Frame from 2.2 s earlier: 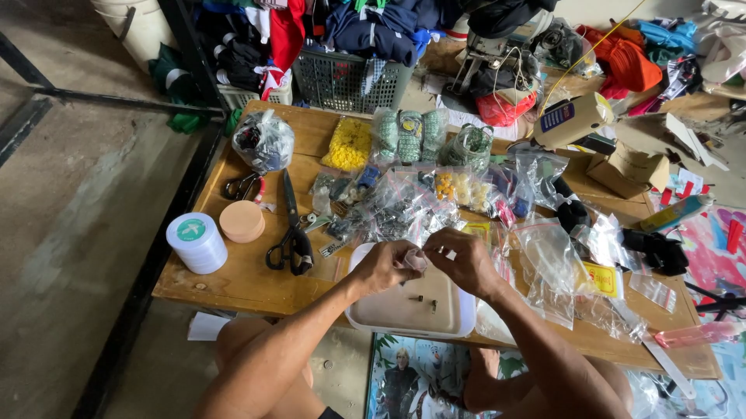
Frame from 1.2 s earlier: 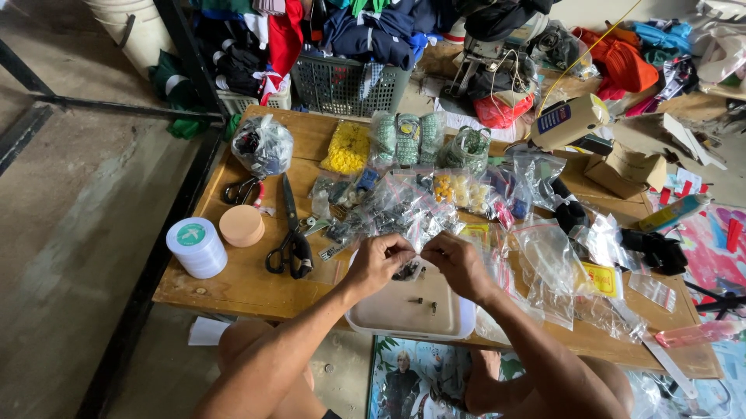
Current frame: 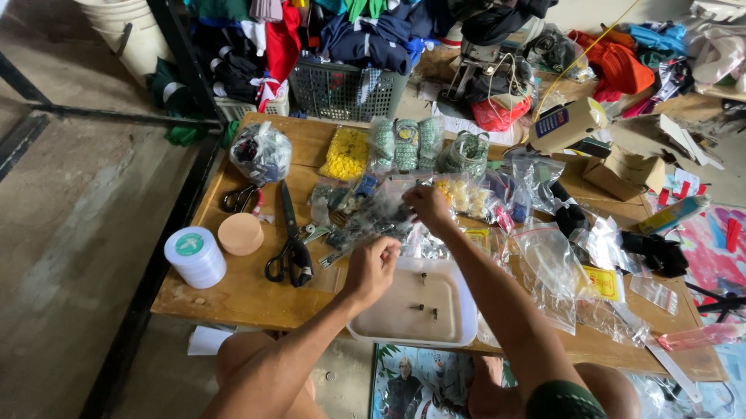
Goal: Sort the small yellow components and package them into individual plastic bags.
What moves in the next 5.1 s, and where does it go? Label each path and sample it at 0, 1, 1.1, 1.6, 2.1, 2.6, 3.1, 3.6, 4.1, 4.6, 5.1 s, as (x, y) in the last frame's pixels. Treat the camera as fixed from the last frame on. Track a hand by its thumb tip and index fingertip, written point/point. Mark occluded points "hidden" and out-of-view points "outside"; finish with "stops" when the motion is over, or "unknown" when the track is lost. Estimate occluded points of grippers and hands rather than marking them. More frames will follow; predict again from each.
small clear zip bag: hidden (467, 260) (470, 257) (429, 227) (424, 229) (411, 245) (421, 246) (421, 247) (414, 263) (414, 263) (419, 299)
left hand: (395, 253)/(398, 249) (423, 267)/(422, 271) (421, 267)/(421, 272) (428, 246)/(428, 251) (416, 242)/(412, 252) (420, 239)/(415, 242) (430, 249)/(423, 247) (423, 246)/(427, 245) (425, 257)/(427, 259) (407, 264)/(406, 261) (414, 274)/(406, 278)
right hand: (409, 195)/(406, 196) (470, 261)/(470, 260) (476, 257)/(474, 256) (435, 237)/(436, 246) (427, 251)/(427, 240) (420, 251)/(418, 250) (432, 243)/(430, 241) (426, 246)/(424, 244) (414, 261)/(414, 260) (425, 269)/(421, 259) (417, 289)/(423, 297)

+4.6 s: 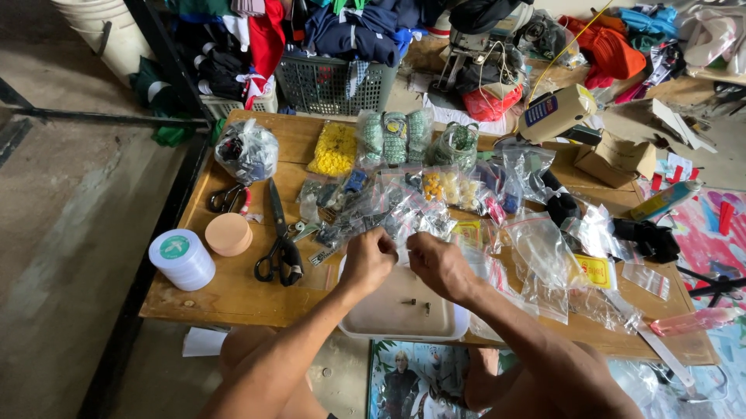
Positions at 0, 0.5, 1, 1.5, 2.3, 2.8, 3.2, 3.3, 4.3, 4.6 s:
small clear zip bag: (402, 253) (408, 288) (407, 280) (403, 260) (392, 251) (390, 255) (392, 259) (391, 257) (388, 263) (389, 264)
small metal zipper slider: (427, 306) (427, 306) (427, 306) (427, 306) (427, 306) (427, 306) (427, 306) (427, 306) (404, 296) (407, 300)
left hand: (395, 253)/(394, 251) (402, 263)/(395, 267) (407, 247)/(418, 244) (420, 271)/(414, 258) (406, 256)/(399, 244) (404, 262)/(400, 247) (408, 265)/(404, 250) (407, 265)/(403, 249) (409, 277)/(407, 255) (408, 276)/(405, 256)
right hand: (413, 258)/(409, 248) (404, 278)/(411, 286) (401, 276)/(394, 278) (413, 266)/(402, 260) (412, 305)/(410, 298) (426, 280)/(417, 281) (413, 303)/(406, 284) (416, 286)/(411, 272) (414, 291)/(402, 290) (413, 308)/(409, 303)

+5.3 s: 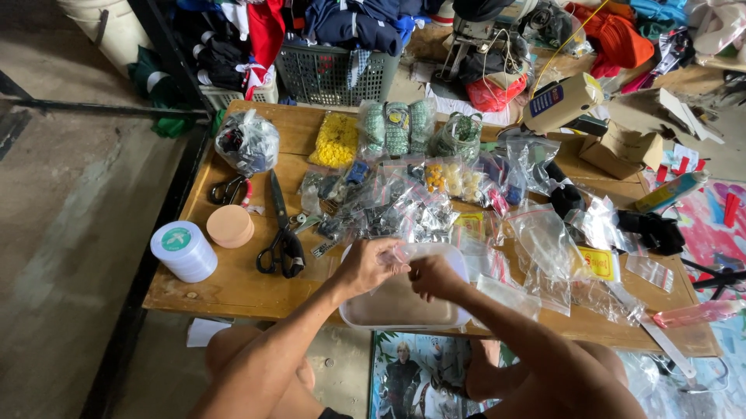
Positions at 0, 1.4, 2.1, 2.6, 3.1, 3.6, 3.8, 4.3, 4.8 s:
small clear zip bag: (394, 257) (388, 249) (383, 240) (384, 241) (395, 246) (400, 266) (402, 266) (402, 263) (398, 258)
left hand: (410, 271)/(407, 247) (407, 259)/(402, 239) (400, 247)/(395, 230) (403, 248)/(397, 232) (415, 246)/(399, 234) (404, 256)/(406, 258) (406, 257)/(408, 256) (405, 251)/(407, 254) (403, 243)/(403, 250)
right hand: (416, 284)/(414, 282) (411, 256)/(411, 249) (412, 316)/(386, 304) (435, 322)/(416, 308) (399, 261)/(403, 247) (409, 261)/(408, 258) (408, 258)/(409, 253) (409, 253)/(410, 250) (408, 247)/(407, 245)

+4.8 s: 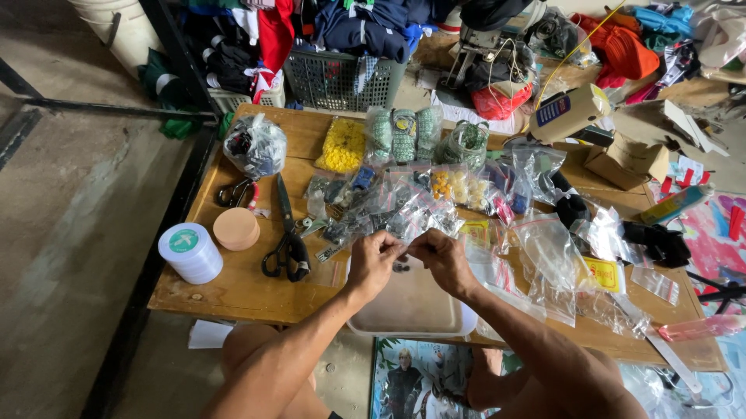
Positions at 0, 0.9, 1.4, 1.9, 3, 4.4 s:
small clear zip bag: (402, 258) (346, 199) (336, 207) (336, 207) hidden hidden
clear plastic bag of yellow buttons: (344, 145) (344, 145) (344, 145) (345, 175) (398, 246) (406, 284)
left hand: (406, 245)/(406, 252) (395, 240)/(401, 236) (389, 236)/(396, 232) (382, 228)/(384, 220) (397, 253)/(389, 227) (408, 279)/(406, 283)
right hand: (411, 249)/(410, 247) (362, 198)/(355, 187) (339, 201)/(347, 187) (362, 184)/(361, 172) (416, 224)/(429, 213) (420, 281)/(421, 279)

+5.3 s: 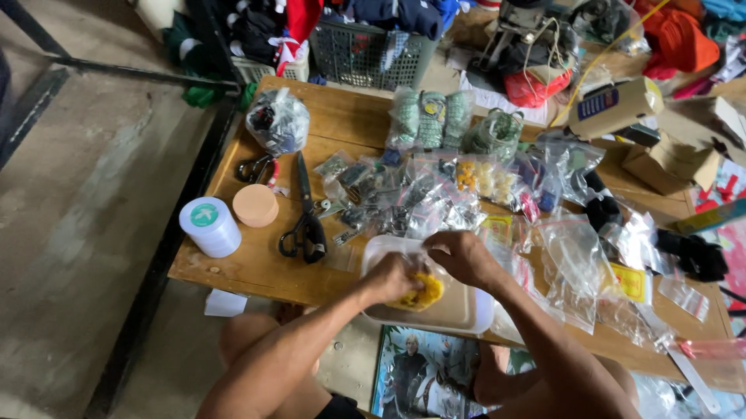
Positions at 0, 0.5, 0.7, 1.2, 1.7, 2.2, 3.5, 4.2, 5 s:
clear plastic bag of yellow buttons: (420, 285) (443, 297) (453, 301) (422, 304) (413, 288) (397, 276) (401, 297) (418, 312) (420, 332)
large black scissors: (307, 215) (308, 213) (313, 211) (338, 199) (394, 185) (480, 240) (482, 283) (438, 227) (301, 217)
left hand: (435, 290)/(416, 282) (429, 305)/(441, 285) (433, 312)/(447, 287) (431, 300)/(427, 292) (418, 270)/(424, 275) (399, 245)/(409, 255) (422, 270)/(423, 277) (438, 296)/(421, 309) (427, 325)/(427, 331)
right hand: (428, 250)/(421, 242) (304, 239)/(305, 234) (300, 242)/(304, 235) (335, 202)/(349, 193) (406, 216)/(403, 208) (491, 291)/(503, 259) (497, 318)/(503, 299) (444, 250)/(452, 255) (291, 237)/(294, 223)

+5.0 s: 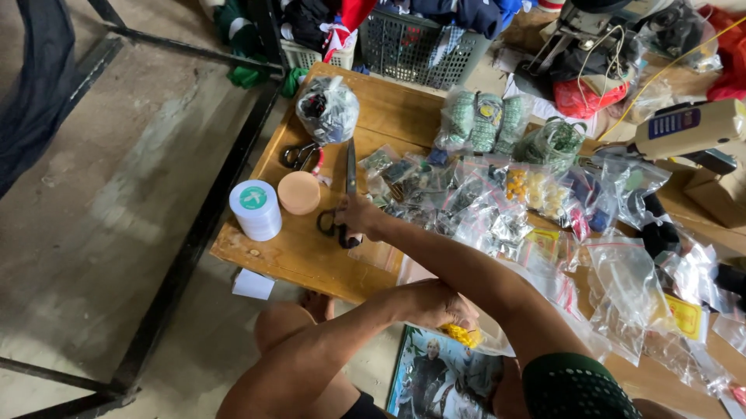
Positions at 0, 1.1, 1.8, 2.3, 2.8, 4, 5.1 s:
clear plastic bag of yellow buttons: (462, 331) (455, 244) (490, 274) (485, 293) (479, 279) (488, 257) (391, 187)
left hand: (469, 324)/(467, 330) (453, 217)/(459, 228) (476, 244)/(484, 253) (454, 314)/(482, 273) (471, 297)/(481, 253) (473, 250)/(483, 256) (372, 177)/(377, 176)
right hand: (334, 221)/(337, 207) (440, 251)/(435, 250) (493, 295)/(493, 263) (508, 297)/(504, 256) (477, 273)/(483, 251) (504, 265)/(518, 269) (453, 286)/(450, 275)

